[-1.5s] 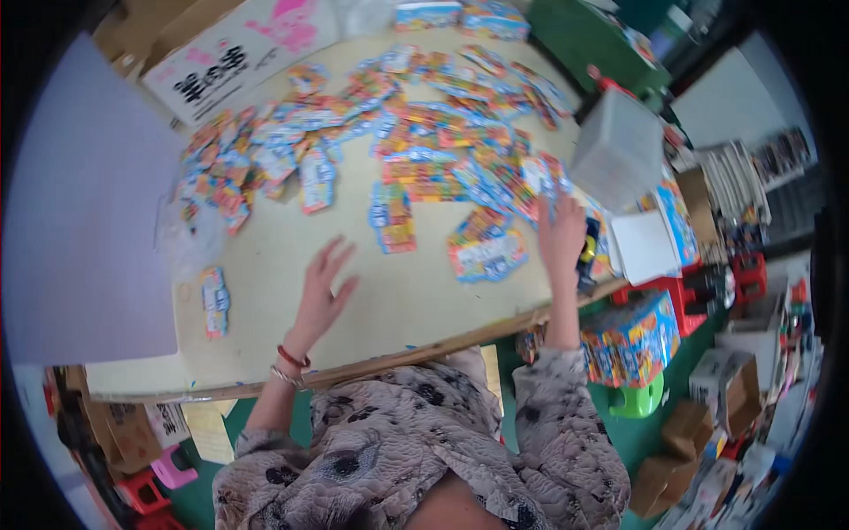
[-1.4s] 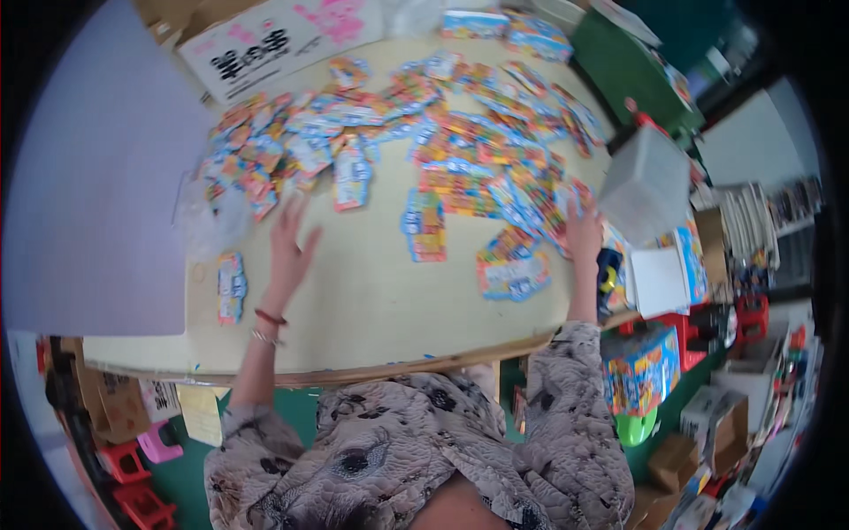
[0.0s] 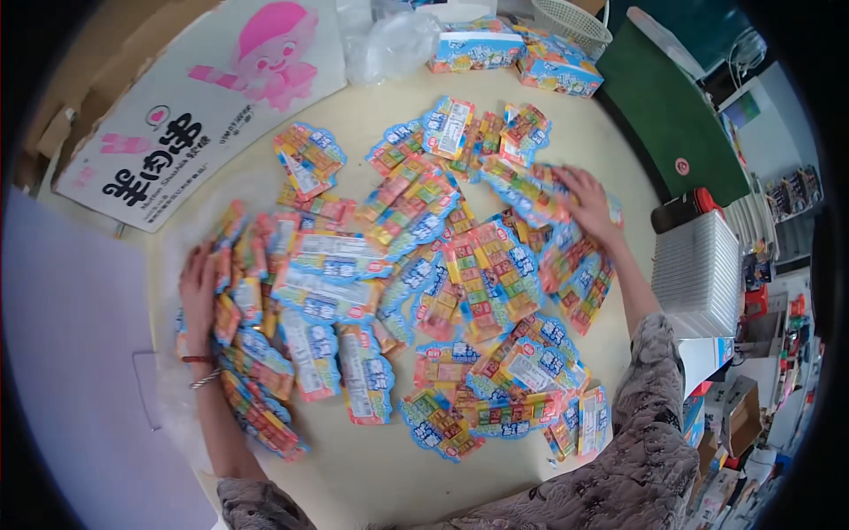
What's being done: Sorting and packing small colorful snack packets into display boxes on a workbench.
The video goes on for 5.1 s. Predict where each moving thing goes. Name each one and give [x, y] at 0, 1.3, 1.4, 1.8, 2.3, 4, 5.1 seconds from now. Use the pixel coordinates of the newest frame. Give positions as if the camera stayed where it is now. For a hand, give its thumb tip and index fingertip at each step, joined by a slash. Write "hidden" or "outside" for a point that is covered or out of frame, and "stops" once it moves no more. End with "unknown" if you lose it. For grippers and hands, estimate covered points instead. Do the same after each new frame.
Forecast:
colorful cardboard display box with white interior: hidden hidden hidden hidden hidden [668, 454] [363, 501]
crumpled clear plastic bag: [188, 331] outside stops
pile of colorful snack packets: [418, 278] [437, 356] [440, 367] [447, 411] [470, 382] [468, 364] [468, 364]
left hand: [207, 265]/[203, 246] [460, 291]/[443, 240] [464, 318]/[446, 267] [428, 494]/[425, 448] [448, 469]/[434, 440] outside/[577, 510] outside
right hand: [555, 201]/[556, 172] [485, 257]/[484, 212] [483, 280]/[481, 235] [552, 430]/[582, 381] [496, 445]/[513, 415] [677, 440]/[724, 410] [422, 496]/[428, 480]

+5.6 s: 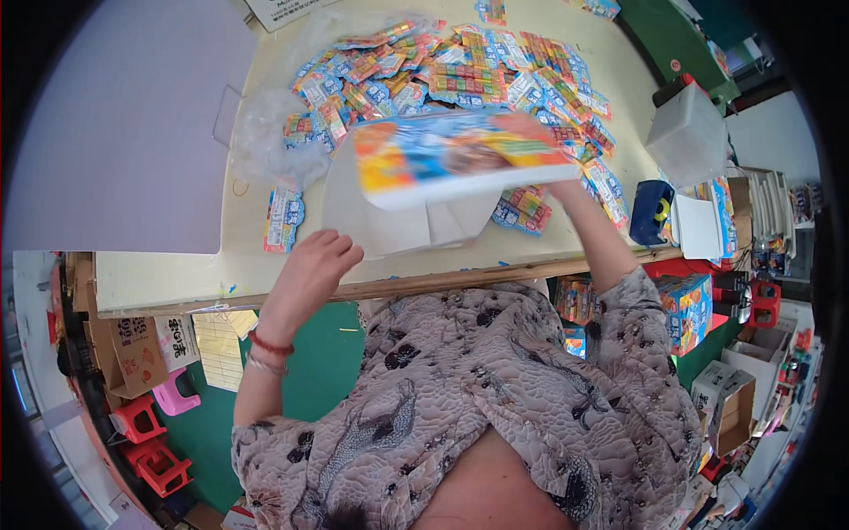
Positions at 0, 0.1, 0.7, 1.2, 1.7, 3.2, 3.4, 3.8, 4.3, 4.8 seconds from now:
colorful cardboard display box with white interior: [424, 192] [405, 188] [394, 179] [372, 195] [371, 201] [387, 202] [405, 179] [386, 192] [401, 179] [407, 170]
clear ribbed plastic tray: hidden hidden hidden [701, 121] [701, 122] [736, 78] [649, 98] [381, 101] [604, 253] [406, 191]
left hand: [358, 273]/[353, 264] [376, 250]/[357, 240] [413, 219]/[419, 162] [401, 225]/[400, 173] [393, 227]/[394, 178] [407, 236]/[400, 185] [415, 191]/[407, 149] [327, 216]/[317, 178] [361, 210]/[342, 180] [345, 212]/[329, 185]
right hand: [480, 142]/[477, 124] [477, 151]/[479, 142] [530, 136]/[532, 122] [698, 150]/[699, 146] [701, 151]/[699, 150] [763, 125]/[762, 117] [728, 147]/[735, 146] [492, 84]/[489, 63] [689, 128]/[679, 127] [400, 127]/[388, 123]

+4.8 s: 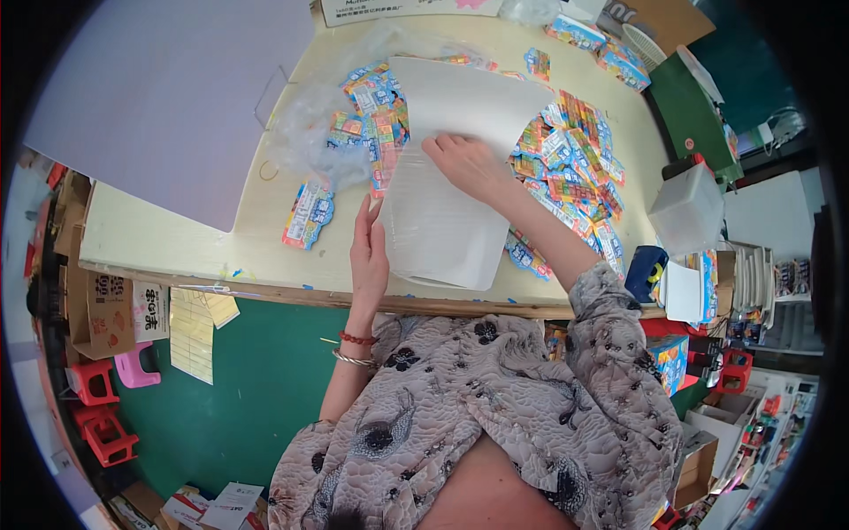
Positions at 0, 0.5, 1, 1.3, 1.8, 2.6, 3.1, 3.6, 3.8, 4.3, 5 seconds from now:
colorful cardboard display box with white interior: [448, 199] [461, 192] [479, 195] [516, 204] [430, 203] [365, 183] [365, 183] [365, 183] [365, 183] [349, 190] [328, 172]
clear ribbed plastic tray: [444, 219] [461, 217] [476, 212] [514, 213] [438, 220] [386, 176] [386, 176] [386, 176] [386, 176] [377, 201] hidden
crumpled clear plastic bag: [318, 126] [318, 126] [318, 117] [347, 82] [354, 66] [366, 64] [402, 7] [392, 10] stops
left hand: [377, 225]/[365, 195] [398, 233]/[374, 198] [360, 148]/[326, 121] [396, 118]/[370, 89] [333, 55]/[326, 49] [339, 72]/[318, 54] [296, 20]/[295, 14] [367, 82]/[366, 55] [366, 100]/[363, 80] [272, 164]/[276, 155] [234, 174]/[206, 169]
right hand: [444, 157]/[436, 150] [459, 185]/[444, 171] [533, 195]/[543, 170] [561, 205]/[571, 182] [482, 196]/[484, 171] [477, 32]/[489, 21] [524, 7]/[525, 5] [473, 41]/[474, 28] [456, 66]/[450, 45] [506, 159]/[507, 132] [509, 166]/[519, 143]

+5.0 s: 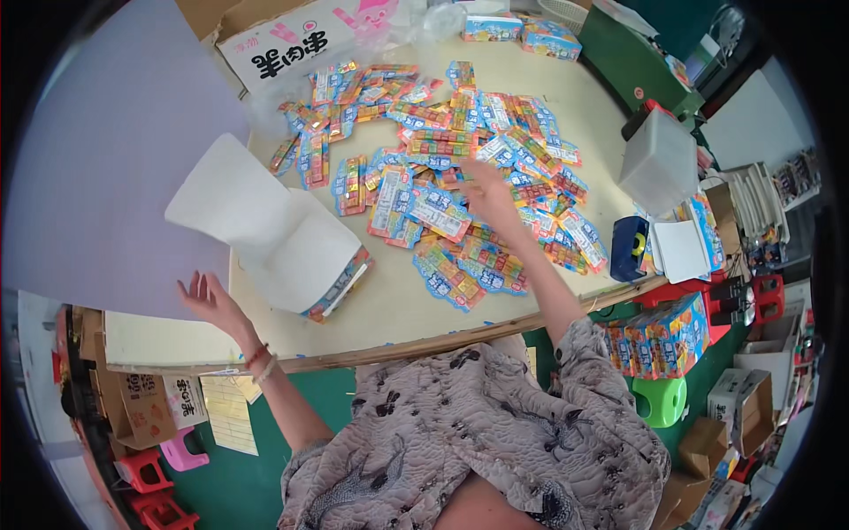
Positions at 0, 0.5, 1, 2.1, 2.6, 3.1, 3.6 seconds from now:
stack of colorful snack packets: hidden hidden hidden [410, 269] [398, 285] [398, 283] [396, 276]
blue-edged snack packet: hidden hidden hidden [494, 199] [493, 198] [476, 206] [417, 225]
left hand: [215, 268]/[192, 269] [444, 280]/[438, 256] [449, 202]/[428, 187] [424, 279]/[410, 269] [407, 292]/[381, 279] [411, 288]/[385, 278] [405, 284]/[381, 271]
right hand: [457, 191]/[460, 165] [439, 168]/[448, 126] [453, 178]/[472, 144] [518, 206]/[524, 172] [533, 210]/[495, 194] [483, 205]/[486, 188] [418, 225]/[432, 212]

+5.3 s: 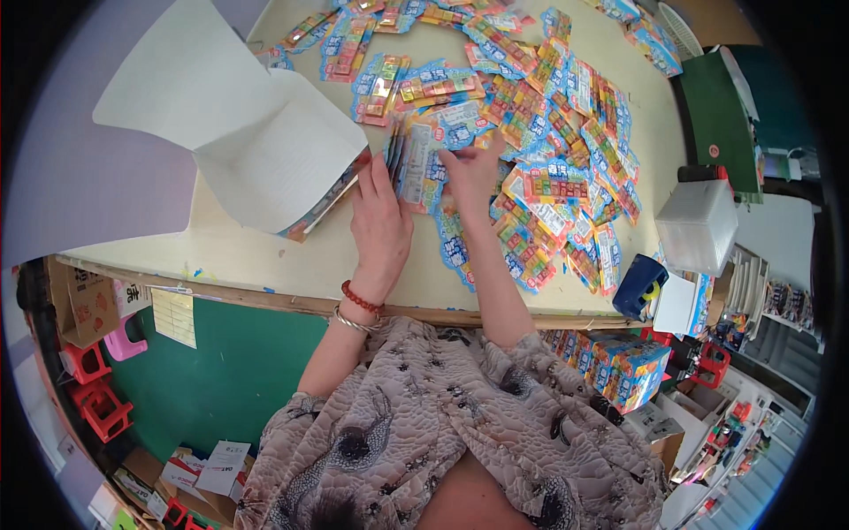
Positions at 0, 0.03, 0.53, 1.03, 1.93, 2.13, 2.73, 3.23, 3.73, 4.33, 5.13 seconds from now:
stack of colorful snack packets: [395, 152] [394, 154] [391, 186] [402, 202] [388, 205] [385, 238] [379, 236] [370, 225] [380, 223] stops
blue-edged snack packet: [422, 166] [422, 166] [430, 206] hidden hidden hidden hidden hidden hidden hidden hidden
blue-edged snack packet: [552, 183] [552, 183] [552, 183] [552, 183] [545, 183] [556, 183] [474, 290] [392, 240] hidden hidden hidden
blue-edged snack packet: hidden hidden hidden [520, 255] [520, 255] [520, 255] [520, 255] [520, 255] [515, 247] [409, 233] hidden
left hand: [401, 198]/[379, 155] [399, 199]/[376, 157] [400, 217]/[373, 178] [417, 264]/[371, 189] [390, 247]/[353, 191] [378, 280]/[357, 228] [362, 278]/[348, 228] [383, 272]/[334, 210] [384, 261]/[337, 209] [396, 272]/[339, 207] [383, 271]/[343, 206]
right hand: [442, 154]/[496, 134] [439, 151]/[493, 132] [440, 180]/[471, 150] [425, 178]/[438, 157] [548, 199]/[566, 156] [554, 202]/[575, 173] [485, 281]/[482, 268] [399, 257]/[395, 240] [517, 262]/[534, 240] [409, 247]/[416, 249] [532, 228]/[541, 216]

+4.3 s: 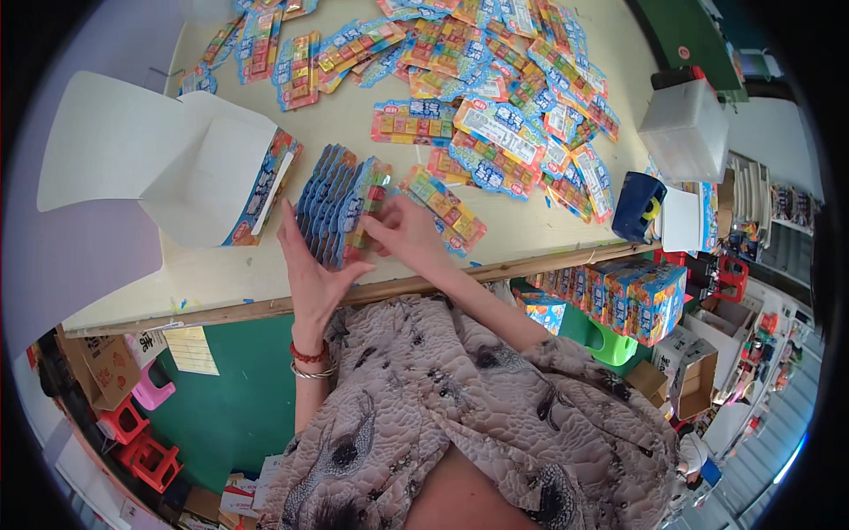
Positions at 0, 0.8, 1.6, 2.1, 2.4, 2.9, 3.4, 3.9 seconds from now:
stack of colorful snack packets: [340, 205] [338, 203] [337, 201] [356, 205] [344, 209] [343, 210] [349, 230] [339, 223]
blue-edged snack packet: [499, 129] [488, 134] [381, 213] [381, 207] hidden hidden hidden hidden
left hand: [362, 249]/[284, 200] [350, 251]/[288, 198] [359, 250]/[281, 202] [375, 255]/[292, 205] [385, 283]/[269, 227] [359, 265]/[279, 205] [361, 270]/[262, 227] [348, 264]/[256, 214]
right hand: [372, 220]/[383, 220] [499, 166]/[506, 151] [383, 217]/[396, 211] [422, 164]/[428, 139] [378, 171]/[382, 142] [389, 118]/[367, 102] [402, 150]/[347, 156] [405, 155]/[351, 147]

